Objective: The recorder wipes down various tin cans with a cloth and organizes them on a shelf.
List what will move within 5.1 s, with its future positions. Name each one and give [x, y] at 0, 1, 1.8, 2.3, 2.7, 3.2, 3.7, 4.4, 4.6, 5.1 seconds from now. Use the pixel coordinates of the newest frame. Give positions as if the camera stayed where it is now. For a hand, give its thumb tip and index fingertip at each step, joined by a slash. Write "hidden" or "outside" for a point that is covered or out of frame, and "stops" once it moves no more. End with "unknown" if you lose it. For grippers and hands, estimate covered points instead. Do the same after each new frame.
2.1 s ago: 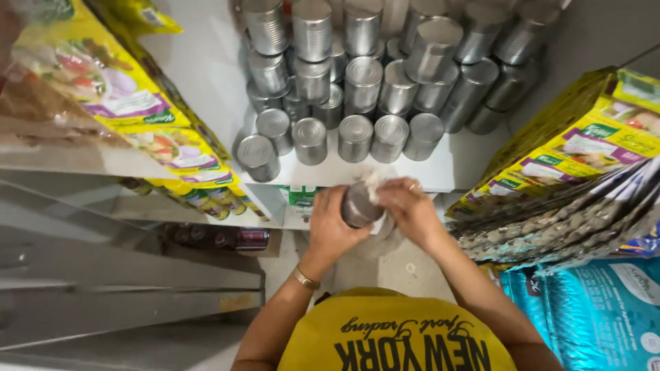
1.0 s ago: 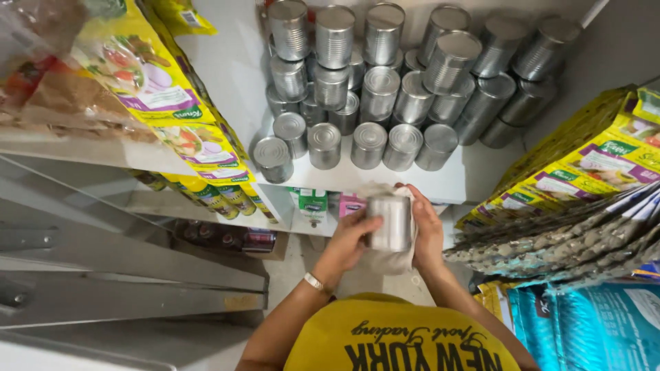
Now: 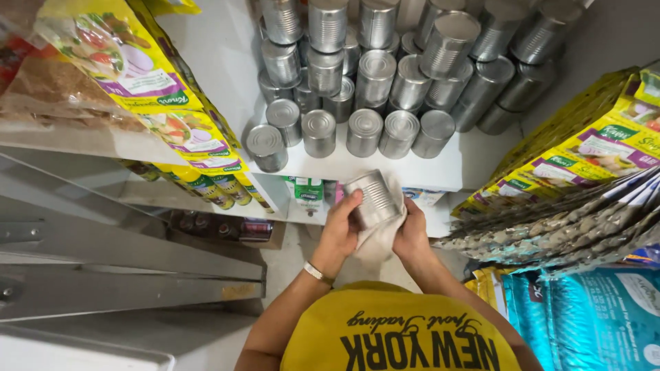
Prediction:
off-white cloth: [382, 237] [379, 227] [389, 217] [412, 223] [429, 218] [450, 191] [395, 193] [396, 185] [404, 167] [401, 161]
silver tin can: [372, 200] [341, 174] [301, 148] stops
silver tin can: [450, 44] [450, 44] [450, 44] [450, 44] [452, 45] [430, 175] [372, 190] [366, 188] [370, 191] [369, 192]
left hand: [359, 194]/[372, 190] [364, 190]/[337, 162] [322, 159]/[283, 143] [456, 82]/[416, 34] [460, 74]/[425, 43] [433, 206]/[409, 162] [356, 181]/[356, 162] [360, 182]/[348, 157] [367, 184]/[353, 158] [368, 185]/[354, 158]
right hand: [402, 196]/[381, 189] [394, 206]/[376, 203] [408, 195]/[388, 189] [444, 202]/[419, 191] [447, 220]/[442, 189] [456, 179]/[454, 161] [382, 220]/[392, 209] [389, 207]/[391, 202] [392, 192]/[394, 187] [395, 192]/[397, 184]

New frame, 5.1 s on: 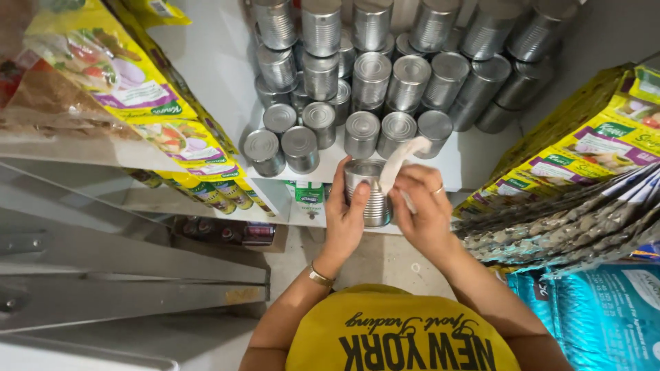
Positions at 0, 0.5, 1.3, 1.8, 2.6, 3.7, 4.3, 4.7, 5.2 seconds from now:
off-white cloth: [400, 161] [402, 172] [377, 184] [379, 175] [396, 171] [369, 185] [372, 182] [364, 182] [396, 213]
silver tin can: [367, 193] [376, 195] [372, 207] [373, 211] [375, 211] [352, 204] [355, 202] [349, 199] [372, 200]
left hand: [367, 185]/[352, 158] [397, 222]/[354, 160] [390, 227]/[354, 173] [391, 227]/[369, 173] [367, 198]/[370, 185] [358, 201]/[343, 171] [357, 199]/[340, 168] [359, 201]/[344, 173] [356, 193]/[365, 182]
right hand: [394, 192]/[396, 184] [402, 197]/[401, 189] [388, 204]/[383, 197] [385, 206]/[381, 200] [413, 191]/[403, 182] [378, 202]/[375, 193] [382, 197]/[380, 190] [375, 199]/[374, 188] [404, 180]/[397, 167]

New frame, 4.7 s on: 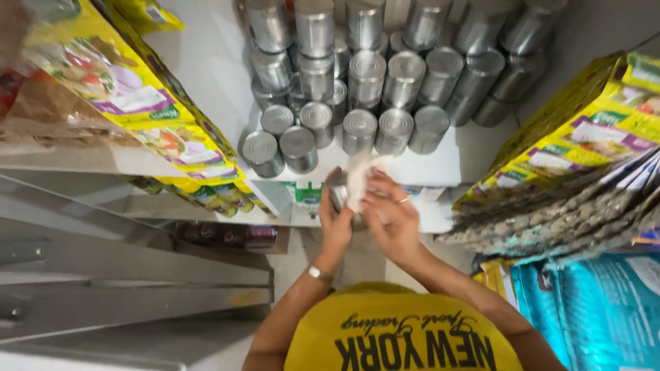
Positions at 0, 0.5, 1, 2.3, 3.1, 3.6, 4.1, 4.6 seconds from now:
off-white cloth: [358, 179] [392, 208] [387, 197] [376, 194] [375, 193] [377, 200] [379, 191] [375, 186]
silver tin can: [344, 197] [368, 197] [362, 199] [342, 185] [347, 184] stops
left hand: [355, 198]/[339, 171] [351, 190]/[360, 179] [352, 193]/[350, 177] [336, 180]/[322, 166] [348, 191]/[328, 165] [356, 193]/[330, 166] [357, 193]/[331, 164] [351, 190]/[342, 166]
right hand: [370, 195]/[368, 184] [399, 174]/[391, 162] [393, 176]/[386, 172] [387, 192]/[381, 188] [384, 183]/[382, 176] [387, 174]/[383, 170] [384, 196]/[386, 193] [383, 184]/[383, 183]

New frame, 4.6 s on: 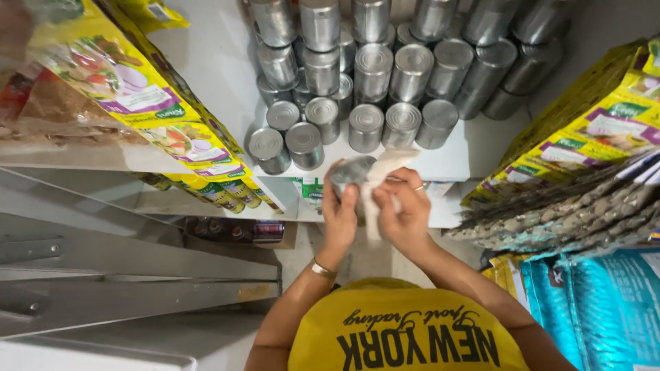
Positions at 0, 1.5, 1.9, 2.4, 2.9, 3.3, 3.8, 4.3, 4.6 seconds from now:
off-white cloth: [377, 185] [387, 204] [372, 184] [375, 187] [388, 199] [381, 196] [375, 198] [382, 216] [373, 188]
silver tin can: [354, 181] [361, 194] [349, 179] [352, 179] [364, 189] [358, 187] [355, 187] [366, 187] [354, 187]
left hand: [354, 189]/[345, 165] [338, 181]/[355, 179] [333, 178]/[341, 174] [339, 180]/[351, 175] [347, 175]/[346, 161] [353, 183]/[348, 167] [356, 186]/[346, 169] [353, 179]/[351, 169] [350, 184]/[347, 172]
right hand: [386, 183]/[386, 182] [390, 171]/[386, 165] [373, 207]/[367, 203] [380, 211]/[374, 202] [399, 185]/[393, 176] [389, 184]/[390, 175] [383, 198]/[380, 186] [398, 182]/[393, 172] [370, 209]/[370, 199]

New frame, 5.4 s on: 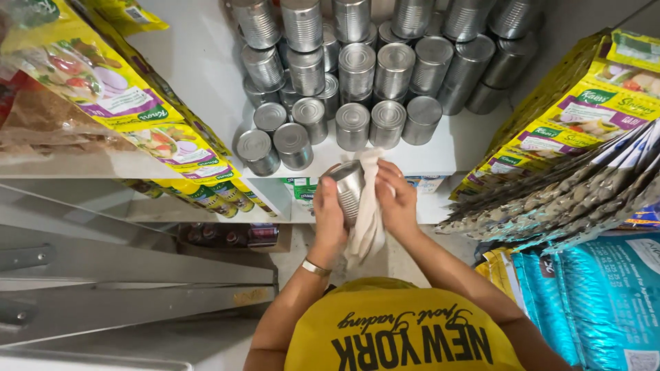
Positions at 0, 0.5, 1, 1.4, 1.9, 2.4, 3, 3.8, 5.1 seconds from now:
off-white cloth: [366, 211] [345, 178] [354, 182] [389, 201] [359, 205] [376, 246] [403, 222] [388, 232] [382, 203]
silver tin can: [348, 191] [342, 192] [341, 185] [341, 178] [332, 170] [358, 183] [258, 105] [264, 110] [264, 110]
silver tin can: [353, 127] [353, 127] [353, 127] [353, 127] [353, 127] [353, 127] [353, 127] [354, 122] [371, 177]
left hand: [329, 178]/[339, 166] [330, 182]/[336, 174] [330, 175]/[350, 177] [301, 170]/[337, 156] [311, 168]/[330, 162] [377, 202]/[336, 162] [286, 104]/[228, 95] [371, 141]/[330, 111] [385, 194]/[358, 155]
right hand: [377, 181]/[372, 169] [351, 204]/[344, 190] [365, 197]/[357, 186] [407, 158]/[393, 147] [361, 213]/[363, 200] [380, 200]/[367, 198] [426, 189]/[404, 187] [405, 229]/[397, 213] [393, 195]/[385, 183]

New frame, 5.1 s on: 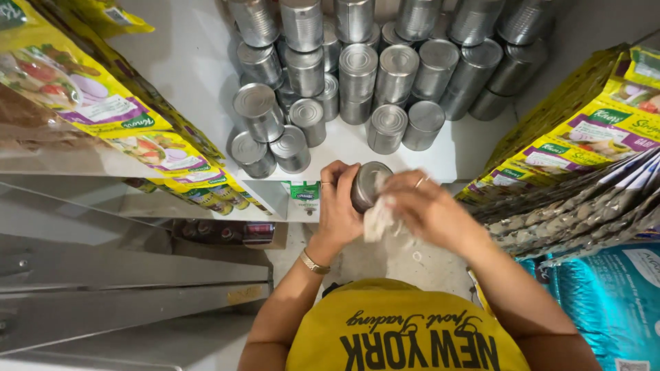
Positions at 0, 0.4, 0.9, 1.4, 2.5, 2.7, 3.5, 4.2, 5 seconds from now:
off-white cloth: [381, 214] [425, 199] [385, 202] [389, 217] [386, 216] [368, 211] [382, 218] [367, 205] [367, 207]
silver tin can: [370, 188] [368, 196] [361, 190] [362, 199] [359, 199] [352, 191] [359, 197] [352, 190] [356, 191]
left hand: [384, 204]/[357, 163] [380, 211]/[361, 166] [362, 187]/[354, 170] [359, 193]/[356, 175] [348, 185]/[351, 170] [355, 186]/[348, 170] [348, 181]/[349, 179] [359, 189]/[348, 173] [361, 188]/[349, 169]
right hand: [392, 206]/[384, 194] [434, 177]/[429, 159] [393, 178]/[389, 159] [394, 181]/[387, 161] [389, 183]/[381, 169] [380, 194]/[377, 174] [393, 182]/[386, 171] [383, 199]/[377, 178] [380, 202]/[379, 181]

